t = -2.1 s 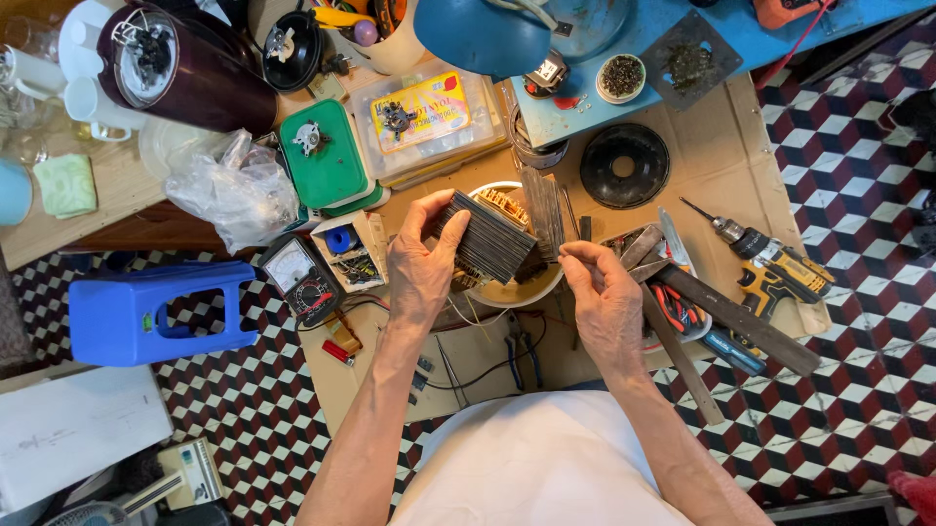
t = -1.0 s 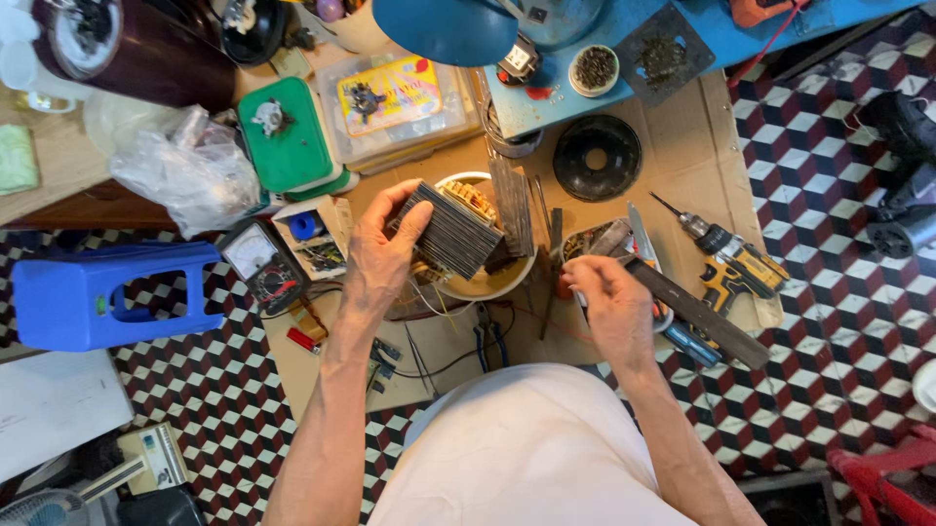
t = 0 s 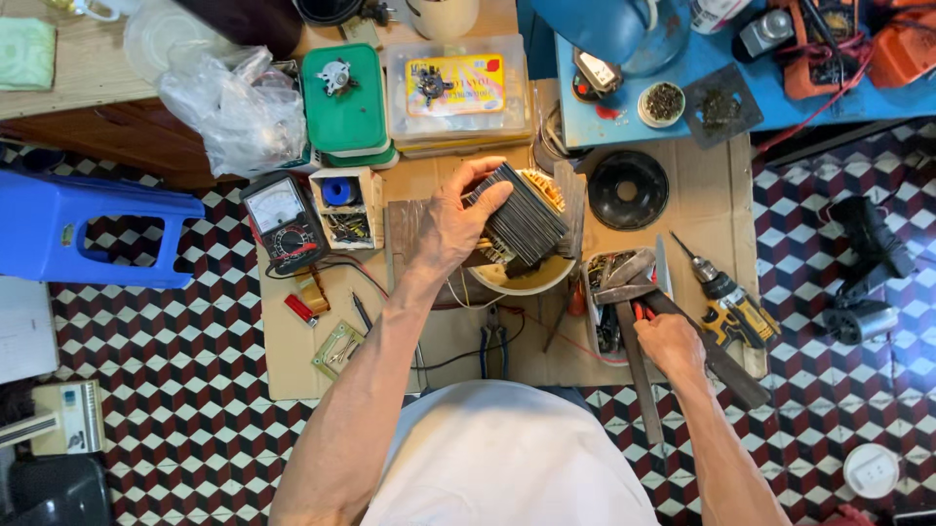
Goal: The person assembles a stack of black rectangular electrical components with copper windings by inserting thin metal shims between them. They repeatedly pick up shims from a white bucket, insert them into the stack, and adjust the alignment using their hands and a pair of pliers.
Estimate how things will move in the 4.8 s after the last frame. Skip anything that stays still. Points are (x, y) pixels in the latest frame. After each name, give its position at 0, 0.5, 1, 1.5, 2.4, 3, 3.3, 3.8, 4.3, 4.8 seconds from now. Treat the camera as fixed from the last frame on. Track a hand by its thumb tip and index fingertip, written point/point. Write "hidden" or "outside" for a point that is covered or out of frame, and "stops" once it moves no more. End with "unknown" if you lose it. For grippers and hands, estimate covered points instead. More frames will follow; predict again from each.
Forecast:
red and black handled pliers: (641, 311) (702, 336) (648, 353) (559, 265) (527, 207) (645, 308) (678, 337) (690, 329) (643, 340) (622, 345)
thin dark metal shim: hidden hidden hidden hidden hidden (583, 226) (615, 228) (679, 236) (642, 248) (611, 243)
left hand: (508, 188)/(505, 162) (504, 179)/(501, 153) (501, 183)/(497, 158) (505, 177)/(500, 154) (494, 175)/(490, 161) (498, 170)/(499, 161) (518, 167)/(504, 167) (545, 183)/(508, 158) (555, 203)/(505, 161) (556, 201)/(515, 154)
right hand: (642, 327)/(649, 332) (740, 348)/(720, 359) (673, 340)/(645, 336) (559, 266)/(542, 285) (538, 204)/(541, 235) (661, 309)/(648, 354) (686, 348)/(666, 381) (674, 354)/(670, 384) (632, 361)/(645, 365) (616, 363)/(627, 353)

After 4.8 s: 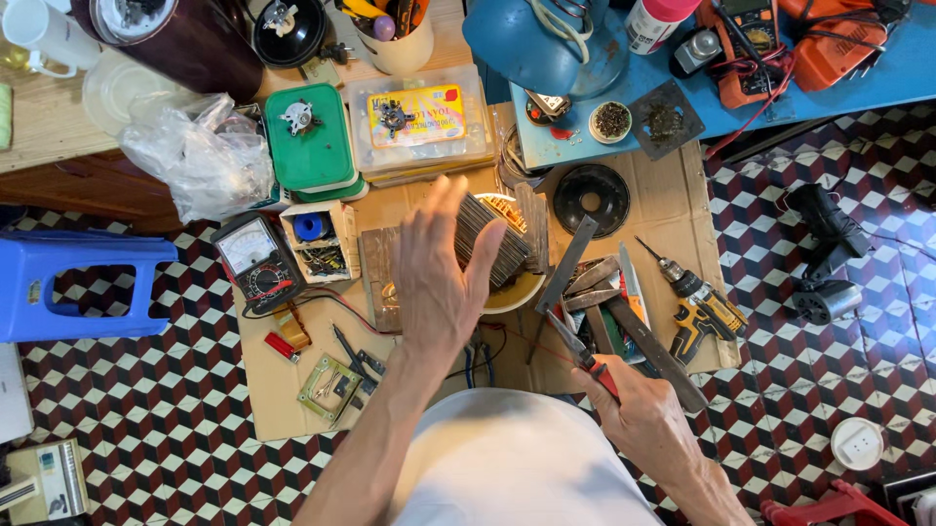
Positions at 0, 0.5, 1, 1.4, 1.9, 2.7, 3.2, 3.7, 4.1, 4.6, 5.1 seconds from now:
laminated transformer with copper windings: (491, 240) (491, 240) (491, 240) (487, 253) (501, 255) (480, 270) (473, 265) (470, 272) (453, 266) (468, 262) (471, 267)
red and black handled pliers: (586, 362) (594, 334) (599, 334) (604, 335) stops
thin dark metal shim: (567, 264) (391, 252) (513, 298) (550, 277) (535, 280) (546, 290) (512, 279) (521, 269) (510, 247) (518, 249) (539, 251)
left hand: (509, 235)/(465, 192) (400, 267)/(426, 255) (502, 326)/(506, 316) (442, 215)/(433, 191) (459, 218)/(454, 203) (418, 252)/(457, 206) (428, 245)/(440, 207) (430, 256)/(430, 213) (403, 264)/(404, 220) (441, 269)/(433, 226) (454, 275)/(447, 229)
right hand: (583, 380)/(593, 369) (595, 353)/(609, 354) (516, 303)/(502, 295) (552, 272)/(541, 270) (537, 275)/(525, 277) (546, 279)/(542, 274) (510, 279)/(515, 273) (516, 271)/(522, 267) (510, 238)/(510, 235) (514, 238)/(513, 237) (536, 252)/(537, 251)

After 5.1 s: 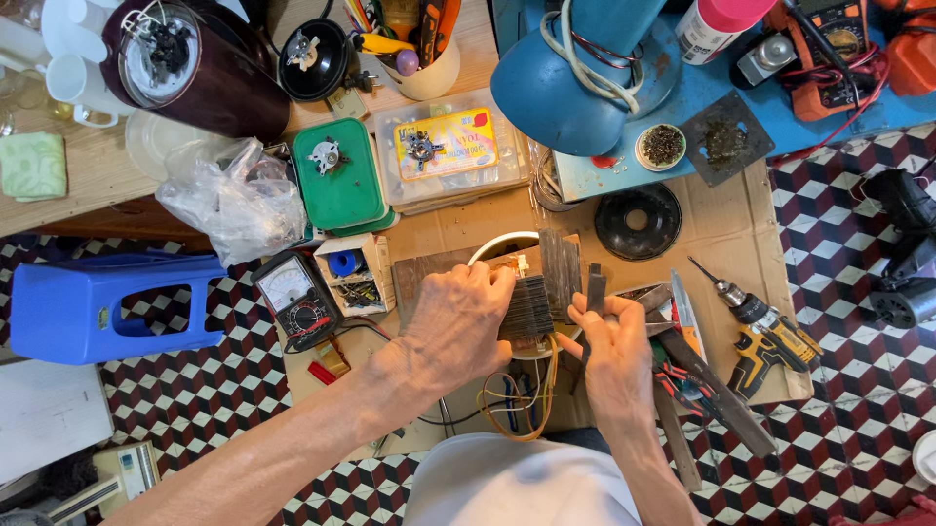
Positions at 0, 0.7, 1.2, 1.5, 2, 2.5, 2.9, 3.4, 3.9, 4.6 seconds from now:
thin dark metal shim: (594, 307) (625, 297) (597, 303) (589, 301) (634, 307) (584, 304) (578, 313) (573, 312) (593, 297) (609, 299)
left hand: (501, 339)/(494, 291) (511, 323)/(469, 268) (524, 301)/(477, 265) (535, 290)/(484, 260) (516, 281)/(478, 255) (530, 298)/(479, 257) (532, 301)/(480, 260) (531, 299)/(477, 257) (532, 310)/(474, 261) (531, 311)/(472, 263)
right hand: (591, 310)/(592, 304) (632, 310)/(650, 293) (569, 294)/(566, 294) (560, 283)/(554, 288) (618, 299)/(617, 276) (587, 285)/(569, 274) (577, 290)/(573, 291) (575, 293)/(571, 294) (599, 311)/(622, 289) (607, 302)/(628, 284)

